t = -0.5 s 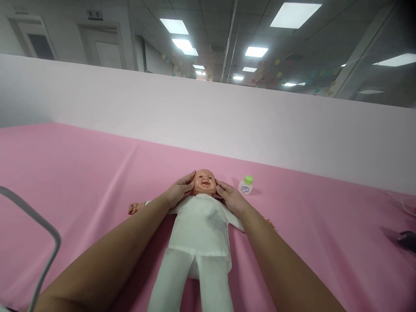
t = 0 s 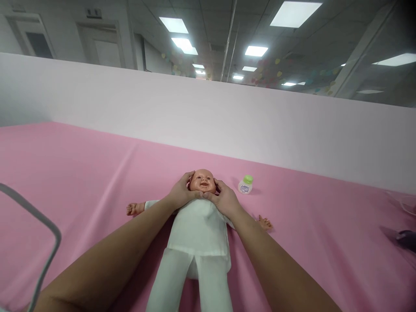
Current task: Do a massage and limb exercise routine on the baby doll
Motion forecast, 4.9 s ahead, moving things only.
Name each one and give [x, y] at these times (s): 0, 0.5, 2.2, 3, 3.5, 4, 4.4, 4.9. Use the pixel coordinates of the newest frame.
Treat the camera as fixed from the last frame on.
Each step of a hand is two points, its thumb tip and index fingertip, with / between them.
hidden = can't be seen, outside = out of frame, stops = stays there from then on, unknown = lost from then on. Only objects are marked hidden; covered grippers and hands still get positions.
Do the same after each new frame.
small bottle with green cap: [246, 185] [246, 185] [247, 185] [245, 190] [245, 192] stops
left hand: [205, 194]/[196, 173] [201, 192]/[196, 172] [253, 179]/[253, 191] [237, 178]/[247, 190] [238, 173]/[242, 181] [188, 178]/[209, 189] [173, 187]/[200, 188] [161, 180]/[190, 179]
right hand: [203, 194]/[210, 179] [209, 192]/[210, 180] [246, 186]/[243, 174] [249, 201]/[245, 178] [239, 205]/[242, 176] [177, 255]/[197, 198] [143, 255]/[172, 202] [107, 303]/[154, 217]

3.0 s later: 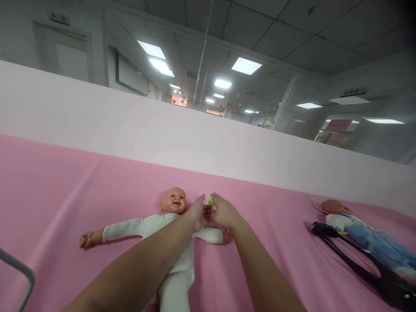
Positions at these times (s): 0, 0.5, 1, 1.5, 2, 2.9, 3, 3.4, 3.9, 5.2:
left hand: [205, 195]/[213, 205] [204, 191]/[208, 197] [159, 199]/[177, 207] [144, 209]/[170, 208] [131, 203]/[161, 200] [138, 205]/[167, 203] [142, 206]/[171, 208] [126, 201]/[162, 202] [136, 208]/[172, 211] [131, 205]/[166, 207]
right hand: [215, 216]/[212, 194] [205, 220]/[208, 193] [143, 275]/[166, 218] [108, 280]/[141, 224] outside/[122, 241] outside/[129, 238] [107, 297]/[137, 230] outside/[136, 239] [135, 276]/[153, 226] outside/[129, 249]

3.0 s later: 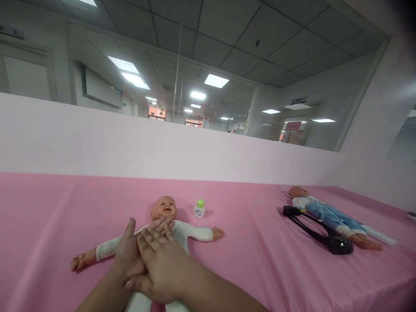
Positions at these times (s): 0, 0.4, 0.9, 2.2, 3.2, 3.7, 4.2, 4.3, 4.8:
left hand: [136, 217]/[164, 215] [121, 215]/[154, 211] [132, 219]/[165, 217] [127, 217]/[159, 215] [145, 219]/[150, 217] [110, 249]/[109, 235] [96, 262]/[98, 251] [98, 258]/[95, 255] [108, 243]/[101, 245]
right hand: [121, 289]/[137, 236] [129, 302]/[138, 242] [141, 274]/[150, 231] outside/[132, 254] [207, 235]/[207, 227] [211, 245]/[210, 233] [219, 251]/[220, 245] [219, 251]/[223, 246] [215, 234]/[218, 237]

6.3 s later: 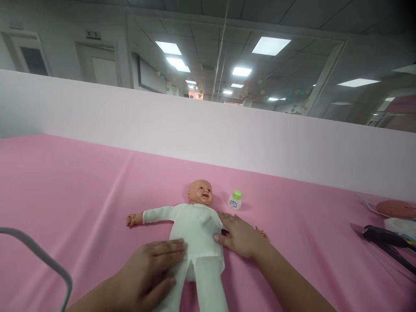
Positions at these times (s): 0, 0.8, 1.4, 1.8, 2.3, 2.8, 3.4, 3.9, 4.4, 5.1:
left hand: [172, 280]/[190, 252] [186, 213]/[189, 204] [187, 215]/[190, 205] [187, 215]/[185, 211] [206, 285]/[227, 272] [195, 221]/[197, 206] [188, 216]/[190, 206] [187, 217]/[187, 205] [212, 281]/[226, 264] [190, 214]/[191, 204]
right hand: [216, 238]/[213, 220] [218, 239]/[220, 215] [192, 245]/[194, 215] [205, 231]/[217, 213] [209, 233]/[219, 215] [209, 234]/[218, 216] [189, 285]/[183, 237] [207, 229]/[214, 210] [209, 230]/[217, 212] [212, 233]/[218, 212]

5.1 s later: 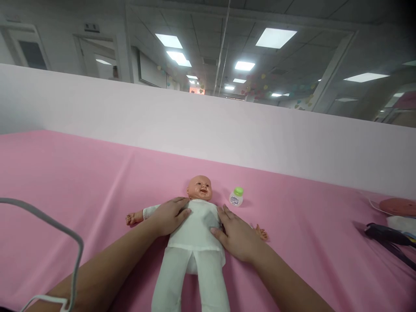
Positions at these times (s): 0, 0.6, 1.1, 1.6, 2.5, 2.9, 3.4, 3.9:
right hand: [212, 229]/[218, 208] [193, 236]/[198, 208] unknown

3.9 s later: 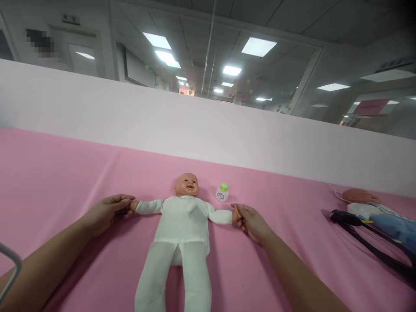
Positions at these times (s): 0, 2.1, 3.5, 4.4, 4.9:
right hand: [237, 205]/[231, 208] [240, 205]/[238, 203] [237, 211]/[242, 216] [235, 217]/[238, 212] [237, 209]/[238, 218]

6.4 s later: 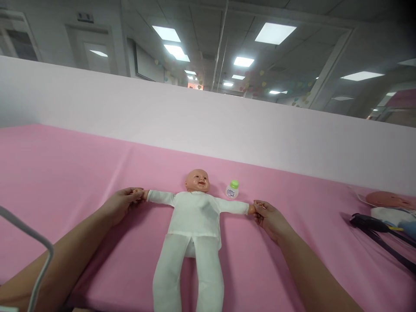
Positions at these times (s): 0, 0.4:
left hand: [145, 192]/[145, 193] [171, 184]/[168, 181]
right hand: [252, 204]/[255, 203] [241, 189]/[245, 182]

